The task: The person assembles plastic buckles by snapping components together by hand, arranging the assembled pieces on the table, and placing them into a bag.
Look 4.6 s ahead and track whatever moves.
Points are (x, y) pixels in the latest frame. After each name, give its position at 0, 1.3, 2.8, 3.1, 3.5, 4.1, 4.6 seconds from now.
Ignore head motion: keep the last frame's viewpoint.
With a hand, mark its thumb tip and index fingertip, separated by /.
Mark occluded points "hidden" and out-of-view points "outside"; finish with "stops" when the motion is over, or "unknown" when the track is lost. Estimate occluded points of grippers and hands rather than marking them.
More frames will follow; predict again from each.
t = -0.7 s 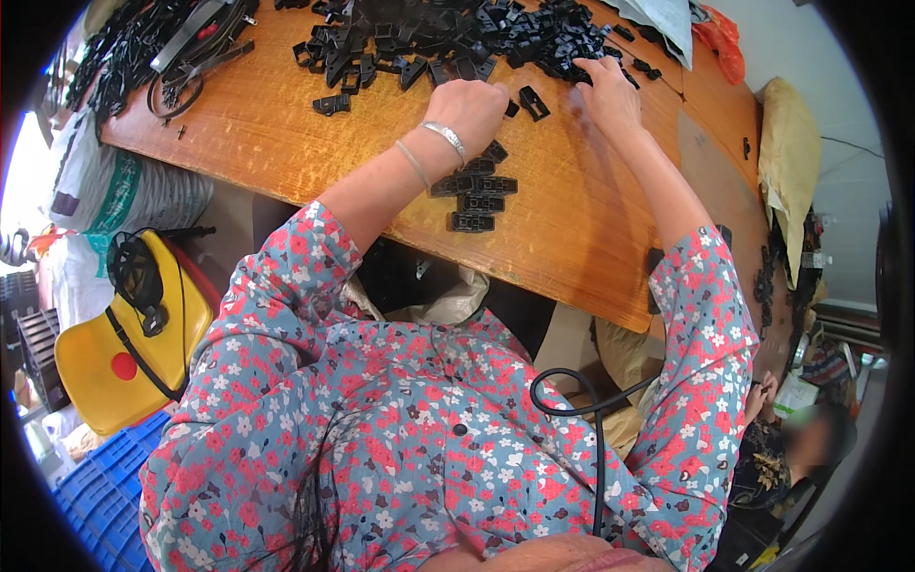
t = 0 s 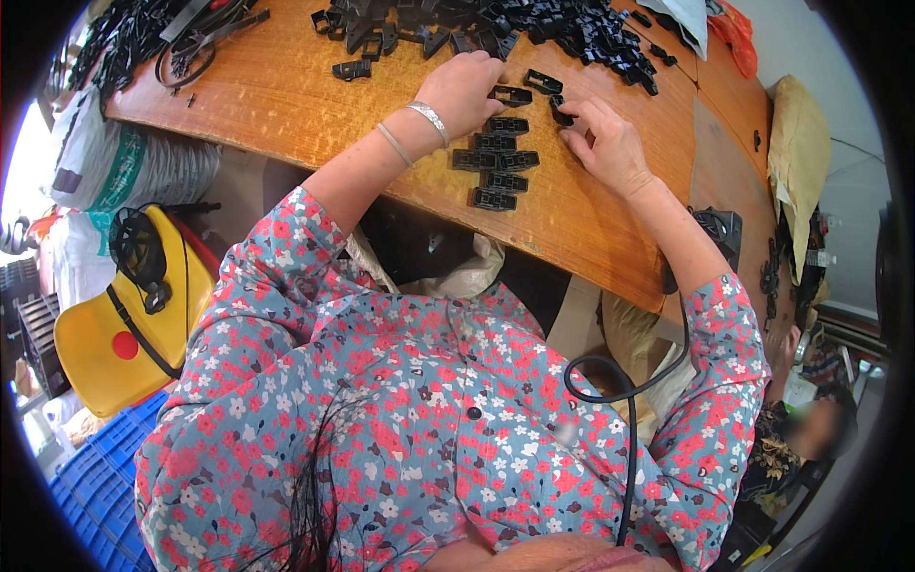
black plastic buckle frame: (510, 96) (520, 116) (520, 116) (520, 116) (520, 116) hidden hidden
black plastic buckle frame: (543, 82) (547, 77) (526, 86) (521, 95) (518, 120) hidden hidden
bunch of assembled black buckles: (496, 163) (496, 163) (496, 163) (496, 163) (496, 163) (480, 201) (437, 266)
left hand: (498, 101)/(500, 79) (530, 96)/(523, 79) (518, 91)/(510, 74) (517, 88)/(500, 80) (510, 119)/(496, 111) (509, 193)/(512, 151) (428, 253)/(429, 234)
right hand: (570, 131)/(568, 114) (578, 90)/(573, 79) (539, 96)/(535, 77) (527, 103)/(525, 87) (549, 155)/(538, 123) (724, 367)/(729, 352) (514, 316)/(512, 303)

